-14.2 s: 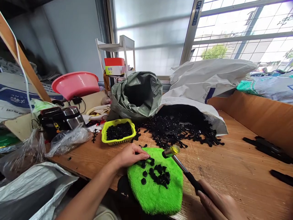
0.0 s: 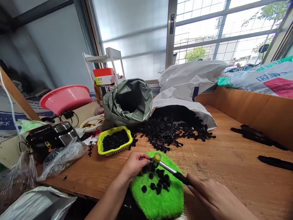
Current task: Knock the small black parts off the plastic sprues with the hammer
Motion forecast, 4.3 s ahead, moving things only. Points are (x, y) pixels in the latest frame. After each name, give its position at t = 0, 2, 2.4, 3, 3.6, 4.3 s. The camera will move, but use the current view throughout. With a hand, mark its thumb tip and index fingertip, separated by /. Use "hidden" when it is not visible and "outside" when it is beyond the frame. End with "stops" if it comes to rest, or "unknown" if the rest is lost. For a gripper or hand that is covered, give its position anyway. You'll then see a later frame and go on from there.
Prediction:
hammer with yellow-tipped head and black grip: (172, 171) hidden (213, 162) (185, 170) (169, 186) (176, 178)
black plastic sprue: (147, 166) hidden (138, 156) (144, 162) stops

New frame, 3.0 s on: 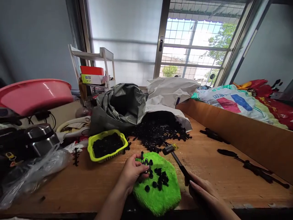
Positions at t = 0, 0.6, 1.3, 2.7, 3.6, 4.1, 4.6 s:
hammer with yellow-tipped head and black grip: (179, 164) (169, 180) (173, 173) hidden hidden (169, 186) (183, 172)
black plastic sprue: (145, 163) (144, 164) (144, 165) (142, 194) (143, 193) (142, 195) (139, 165)
left hand: (151, 165)/(144, 159) (150, 166)/(142, 161) (151, 166)/(142, 161) (142, 187)/(144, 185) (144, 186)/(147, 192) (143, 186)/(143, 202) (140, 171)/(137, 162)
right hand: (192, 183)/(185, 174) (184, 193)/(182, 197) (189, 190)/(185, 194) unknown

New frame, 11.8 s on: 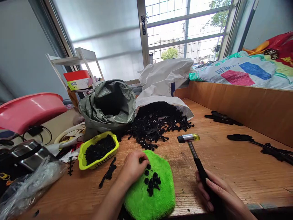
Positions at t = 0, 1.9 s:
black plastic sprue: (145, 163) (125, 165)
left hand: (147, 162)/(149, 165) (122, 164)/(127, 161)

